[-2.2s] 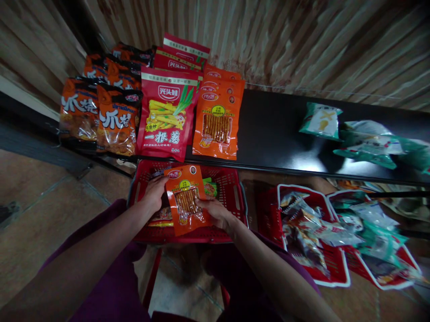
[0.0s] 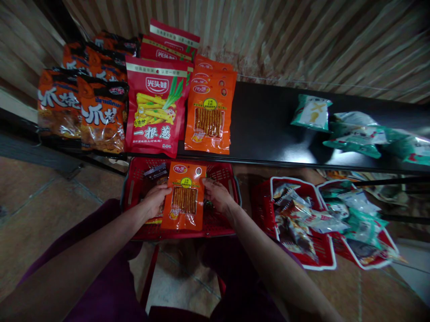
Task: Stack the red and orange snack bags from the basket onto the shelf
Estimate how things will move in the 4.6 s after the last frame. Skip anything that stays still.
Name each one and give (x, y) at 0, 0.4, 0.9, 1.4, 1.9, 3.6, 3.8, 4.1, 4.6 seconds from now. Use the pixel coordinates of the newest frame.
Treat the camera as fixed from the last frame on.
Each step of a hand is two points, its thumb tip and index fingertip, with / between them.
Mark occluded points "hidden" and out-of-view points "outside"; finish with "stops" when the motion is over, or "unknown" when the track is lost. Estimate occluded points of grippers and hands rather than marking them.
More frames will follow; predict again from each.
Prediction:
orange spicy stick packet: (184, 197) (180, 189) (185, 185) (182, 183) (180, 181) (188, 204) (194, 213) (206, 216) (226, 109)
left hand: (176, 190)/(175, 187) (170, 185)/(171, 182) (175, 195)/(178, 190) (172, 198)/(176, 187) (171, 198)/(176, 185) (182, 221)/(186, 216) unknown
right hand: (200, 181)/(201, 182) (192, 192)/(194, 190) (198, 189)/(199, 185) (193, 193)/(193, 189) (192, 201)/(190, 190) (206, 223)/(205, 222) (216, 235)/(215, 236) (232, 245)/(238, 255) (236, 142)/(234, 152)

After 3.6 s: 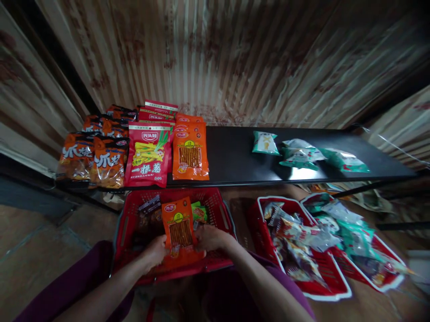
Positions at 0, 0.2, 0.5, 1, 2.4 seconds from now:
orange spicy stick packet: (180, 233) (185, 239) (193, 235) (195, 149) (189, 152)
right hand: (199, 251)/(199, 251) (209, 261)/(208, 263) (220, 264)/(226, 273) (208, 170)/(209, 178) (197, 160)/(195, 147)

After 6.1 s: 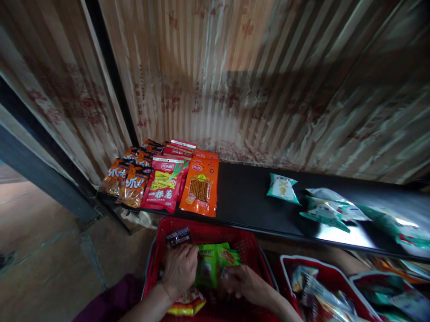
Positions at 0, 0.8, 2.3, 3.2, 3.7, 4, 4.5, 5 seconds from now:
orange spicy stick packet: (200, 188) (204, 187) (187, 182) stops
orange and black snack bag: (134, 186) (134, 186) (132, 177) stops
left hand: (192, 252)/(198, 251) (197, 214)/(195, 196) (135, 199)/(125, 189) (132, 193)/(127, 185) (133, 192)/(123, 186) stops
right hand: (222, 273)/(229, 290) (210, 180)/(214, 176) (145, 158)/(142, 155) (139, 156)/(141, 153) (106, 177)/(98, 171) (113, 183)/(105, 181) (115, 180)/(106, 178) (105, 181)/(108, 178)

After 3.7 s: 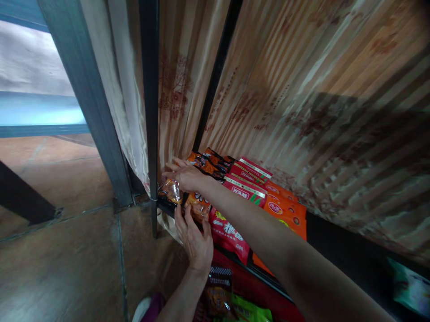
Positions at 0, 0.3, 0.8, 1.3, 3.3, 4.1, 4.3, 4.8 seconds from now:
orange and black snack bag: (200, 200) (198, 202) (198, 199) (198, 199) (204, 194) stops
left hand: (201, 218)/(190, 205) (201, 215)/(189, 204) (198, 213)/(187, 201) (198, 213)/(187, 200) (204, 212)/(193, 197) (204, 209)/(193, 194) stops
right hand: (173, 186)/(165, 175) (173, 192)/(164, 185) (177, 191)/(168, 184) (168, 188)/(168, 184) (207, 160)/(208, 162) (213, 162)/(208, 160) (221, 163)/(217, 159) (220, 177)/(217, 175)

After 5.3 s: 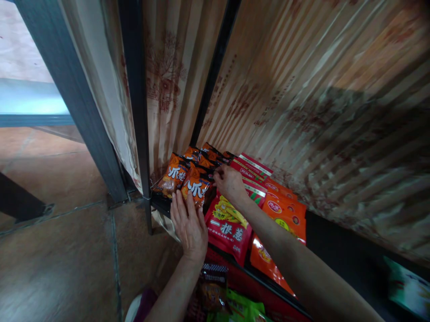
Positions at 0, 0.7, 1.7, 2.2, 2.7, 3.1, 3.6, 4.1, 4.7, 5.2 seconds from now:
orange and black snack bag: (196, 190) (198, 189) (197, 192) (199, 190) (198, 190) (199, 190) (204, 189) (204, 190) (206, 188) (203, 191)
left hand: (199, 208)/(190, 192) (200, 212)/(194, 195) (202, 215)/(188, 198) (201, 211)/(189, 194) (202, 214)/(190, 196) (201, 214)/(192, 196) (202, 213)/(191, 195) (203, 212)/(194, 194) (207, 212)/(196, 194) (209, 214)/(197, 196)
right hand: (217, 174)/(214, 174) (194, 169)/(193, 158) (193, 176)/(195, 163) (197, 171)/(194, 163) (196, 171)/(194, 164) (196, 170)/(195, 165) (222, 156)/(218, 151) (228, 157)/(226, 157) (229, 149)/(225, 150) (194, 179)/(188, 173)

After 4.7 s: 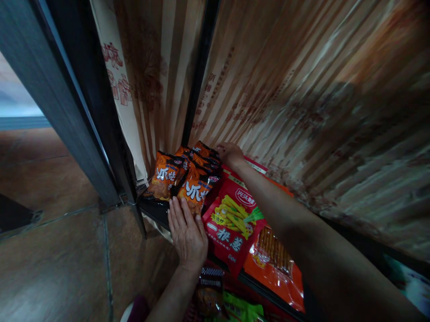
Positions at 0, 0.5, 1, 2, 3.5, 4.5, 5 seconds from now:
orange and black snack bag: (165, 177) (165, 177) (162, 178) (164, 181) (163, 184) stops
left hand: (196, 216)/(183, 198) (198, 218)/(184, 200) (196, 219)/(186, 200) (197, 218)/(188, 201) (199, 219)/(182, 200) (211, 281)/(219, 252) (238, 307)/(247, 276)
right hand: (220, 148)/(217, 149) (180, 181)/(174, 176) (170, 170)/(165, 159) (171, 159)/(172, 160) (169, 163)/(172, 162) outside/(230, 319) outside

